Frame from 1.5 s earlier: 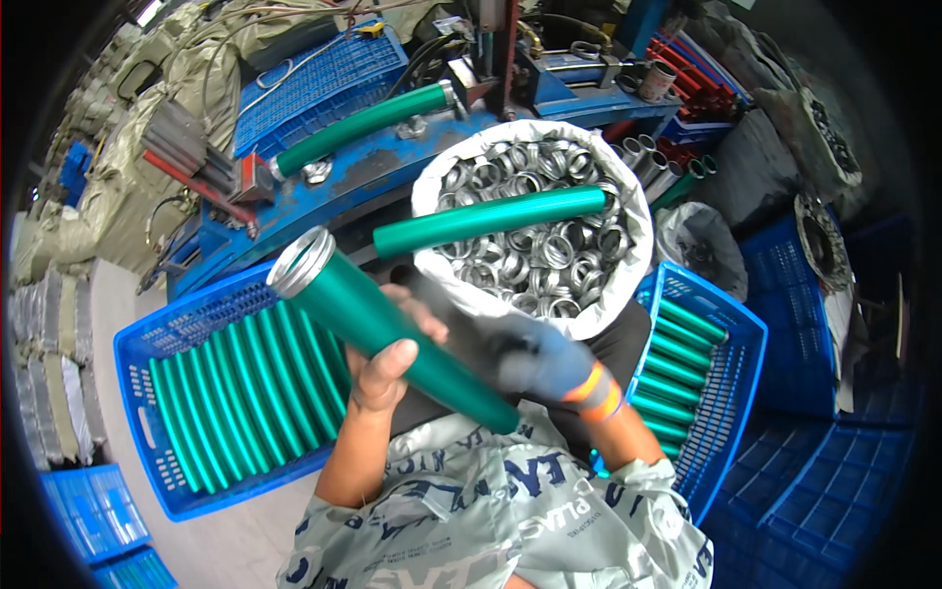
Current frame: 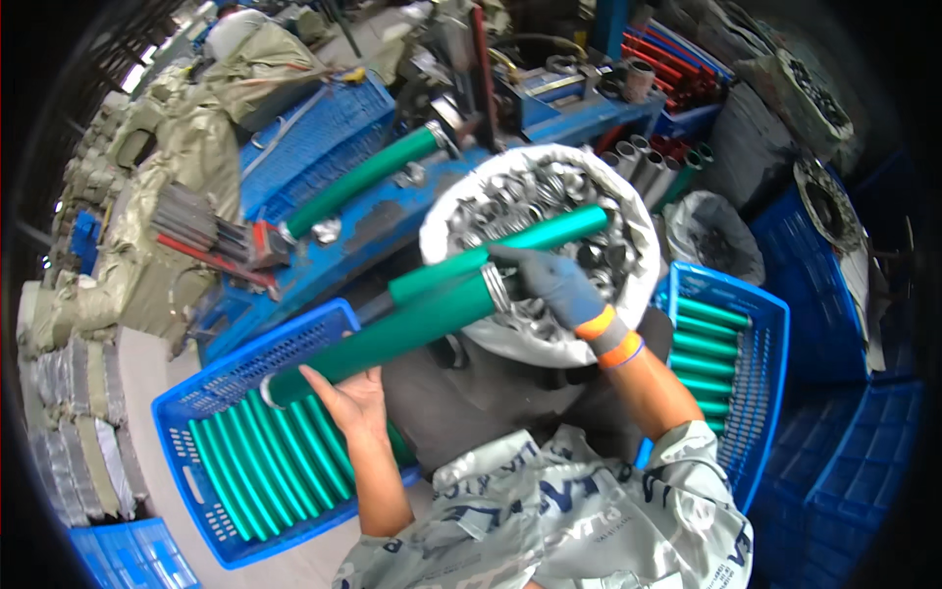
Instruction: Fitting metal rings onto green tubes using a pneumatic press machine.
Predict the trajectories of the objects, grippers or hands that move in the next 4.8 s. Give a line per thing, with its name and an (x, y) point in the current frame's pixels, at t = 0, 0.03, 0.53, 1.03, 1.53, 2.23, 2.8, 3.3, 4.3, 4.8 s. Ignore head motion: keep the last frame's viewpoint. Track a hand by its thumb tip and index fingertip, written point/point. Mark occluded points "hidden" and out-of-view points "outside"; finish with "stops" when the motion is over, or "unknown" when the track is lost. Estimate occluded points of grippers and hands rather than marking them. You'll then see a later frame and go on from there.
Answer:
green tube with metal rings: (390, 336) (384, 333) (335, 280) (349, 184) (354, 183) (368, 177) (369, 170) (352, 188) stops
green tube with metal rings: (364, 177) (364, 177) (356, 183) (517, 31) (754, 166) (786, 366) (726, 392) (680, 338) hidden hidden
green tube: (500, 250) (500, 250) (500, 250) (500, 250) (500, 250) (500, 250) (500, 250) (501, 237) (439, 354) (433, 363)
left hand: (307, 367)/(332, 338) (302, 365)/(329, 335) (284, 315)/(311, 296) (328, 205)/(339, 200) (342, 182)/(356, 190) (355, 179)/(367, 187) (365, 180)/(358, 193) (488, 273)/(471, 229) (421, 383)/(423, 331) (417, 391)/(421, 340)
right hand: (512, 269)/(498, 251) (510, 244)/(495, 230) (406, 169)/(394, 137) (498, 119)/(509, 90) (711, 275)/(698, 249) (754, 387)/(761, 380) (706, 382)/(699, 391) (635, 322)/(637, 332) (566, 290)/(546, 280) (547, 329)/(537, 282)

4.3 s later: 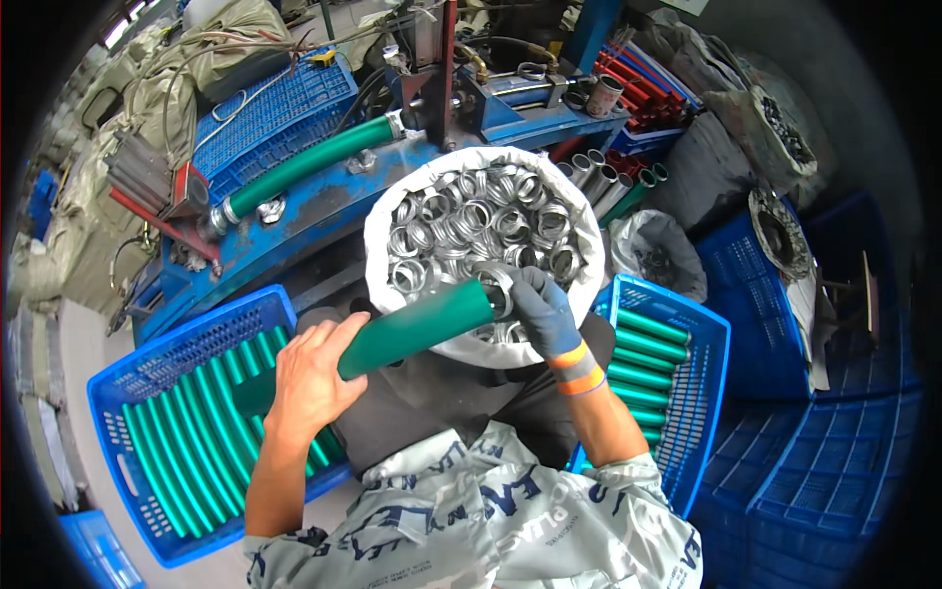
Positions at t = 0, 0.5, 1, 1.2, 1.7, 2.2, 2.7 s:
green tube: (375, 343) (369, 352) (370, 346) (364, 352) (365, 347) (359, 344) (270, 348)
metal ring: (496, 293) (483, 301) (482, 294) (474, 298) (462, 290) (452, 284) (105, 307)
left hand: (356, 372)/(361, 317) (351, 380)/(358, 326) (357, 373)/(361, 318) (355, 373)/(359, 322) (353, 373)/(353, 318) (350, 371)/(340, 318) (245, 347)/(259, 315)
right hand: (511, 286)/(491, 275) (489, 325)/(482, 276) (459, 312)/(478, 242) (457, 313)/(470, 251) (446, 300)/(452, 243) (489, 241)/(488, 204) (482, 271)/(490, 248)

